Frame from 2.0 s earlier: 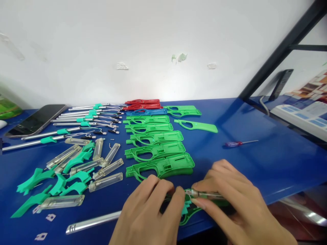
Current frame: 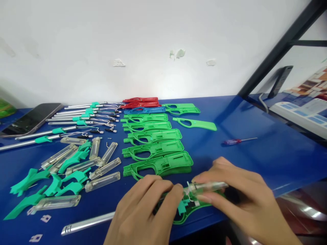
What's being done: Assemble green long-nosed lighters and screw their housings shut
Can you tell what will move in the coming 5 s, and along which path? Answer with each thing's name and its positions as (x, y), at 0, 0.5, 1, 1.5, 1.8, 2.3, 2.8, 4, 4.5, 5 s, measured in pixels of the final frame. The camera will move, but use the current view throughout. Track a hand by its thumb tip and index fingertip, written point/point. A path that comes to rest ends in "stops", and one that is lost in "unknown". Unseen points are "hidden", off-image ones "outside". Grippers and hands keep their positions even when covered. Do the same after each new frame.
green long-nosed lighter body: (184, 204) (184, 205) (185, 205) (185, 205) (184, 205) (185, 206) (184, 205) (187, 204) (189, 200) (190, 201)
clear fuel tank: (208, 187) (210, 195) (209, 196) (209, 192) (206, 194) (198, 196) (207, 192) (203, 184) (205, 189) (202, 192)
left hand: (163, 200)/(180, 186) (165, 200)/(180, 189) (164, 200)/(183, 190) (177, 202)/(184, 191) (188, 200)/(188, 190) (174, 197)/(183, 203) (169, 198)/(181, 195) (168, 201)/(182, 192) (179, 202)/(181, 195) (173, 204)/(184, 195)
right hand: (198, 192)/(197, 187) (196, 201)/(197, 191) (197, 201)/(195, 193) (200, 193)/(197, 185) (198, 198)/(198, 189) (200, 199)/(197, 197) (198, 196)/(195, 186) (200, 185)/(194, 176) (204, 192)/(196, 182) (206, 193)/(192, 180)

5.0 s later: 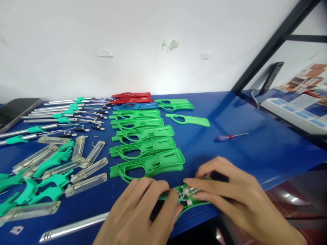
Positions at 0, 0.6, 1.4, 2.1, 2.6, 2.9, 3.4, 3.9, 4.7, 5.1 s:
green long-nosed lighter body: (181, 200) (175, 200) (173, 199) (169, 200) (154, 214) (154, 214) (154, 214) (157, 215) (161, 198) (160, 197)
green housing cover: (190, 120) (190, 120) (190, 120) (190, 121) (216, 130) (225, 142) (217, 178) (206, 220) (182, 207) (181, 206)
left hand: (163, 204)/(176, 194) (161, 203)/(178, 201) (162, 203)/(179, 200) (160, 206)/(180, 197) (120, 192)/(140, 185) (114, 183)/(130, 176) (78, 186)/(109, 169) (144, 196)/(161, 182) (139, 200)/(145, 196) (136, 200)/(146, 193)
right hand: (198, 191)/(184, 179) (202, 193)/(184, 179) (199, 187)/(194, 187) (197, 126)/(188, 117) (223, 139)/(202, 127) (237, 154)/(198, 138) (232, 193)/(202, 159) (225, 215)/(209, 185) (211, 213)/(187, 190) (204, 210)/(183, 192)

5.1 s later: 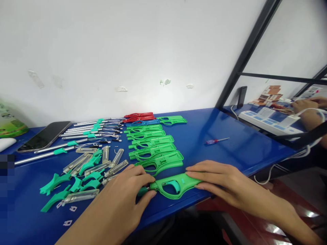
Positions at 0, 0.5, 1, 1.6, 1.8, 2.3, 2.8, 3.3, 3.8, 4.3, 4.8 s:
green long-nosed lighter body: (169, 187) (170, 188) (169, 188) (168, 188) (169, 188) (175, 186) (178, 189) (188, 174) (192, 159) (193, 161) (191, 190)
green housing cover: (183, 182) (183, 184) (183, 184) (183, 183) (184, 184) (192, 185) (197, 191) (203, 180) (206, 166) (207, 168) (209, 194)
left hand: (152, 186)/(158, 185) (151, 187)/(156, 187) (153, 184)/(156, 194) (137, 191)/(142, 192) (142, 188)/(147, 193) (147, 180)/(160, 177) (149, 178)/(164, 174) (150, 176)/(171, 160) (153, 192)/(178, 187) (159, 193)/(181, 188) (171, 189)/(189, 175)
right hand: (200, 187)/(184, 176) (199, 187)/(184, 177) (198, 187)/(184, 175) (198, 190)/(186, 176) (200, 189)/(186, 178) (204, 191)/(192, 169) (200, 203)/(192, 179) (207, 191)/(192, 160) (211, 176)/(208, 157) (215, 178)/(208, 162) (216, 185)/(198, 176)

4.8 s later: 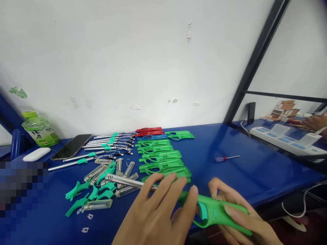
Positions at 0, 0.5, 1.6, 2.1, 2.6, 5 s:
green long-nosed lighter body: (200, 208) (178, 193) (170, 204) (169, 205) (169, 204) (172, 200)
green housing cover: (216, 212) (193, 193) (183, 202) (184, 202) (184, 201) (185, 198)
left hand: (180, 203)/(197, 191) (164, 191)/(170, 185) (137, 196)/(150, 188) (87, 189)/(80, 186) unknown
right hand: (225, 205)/(208, 195) (207, 194)/(199, 188) (199, 187)/(198, 188) (204, 186)/(202, 181) (204, 185)/(202, 182) unknown

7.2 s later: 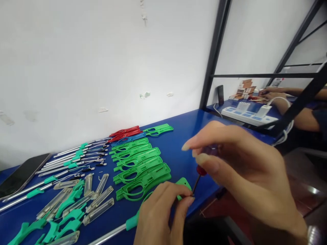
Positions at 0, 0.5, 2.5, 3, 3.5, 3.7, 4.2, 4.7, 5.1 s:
green long-nosed lighter body: (149, 207) (149, 205) (158, 203) stops
green housing cover: (175, 196) (185, 191) (169, 197) stops
small purple-handled screwdriver: (202, 169) (197, 159) (189, 168) (191, 170) (190, 173) (186, 168) (186, 170) (192, 175) (188, 168)
right hand: (192, 157)/(183, 150) (191, 149)/(179, 149) (187, 157)/(174, 156) (175, 158)/(202, 162) (173, 160)/(174, 167) (172, 156)/(174, 166) (181, 161)/(178, 166) (201, 165)/(193, 179) (187, 156)/(182, 164)

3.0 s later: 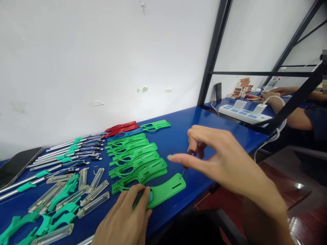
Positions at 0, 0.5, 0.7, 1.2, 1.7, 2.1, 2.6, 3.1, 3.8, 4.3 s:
right hand: (171, 152)/(198, 156) (169, 153)/(170, 161) (168, 150)/(170, 160) (177, 155)/(174, 160) (197, 158)/(189, 172) (184, 150)/(178, 158) (181, 159)/(165, 157) (190, 151)/(174, 153) (181, 162)/(172, 159) (170, 162)/(175, 164)

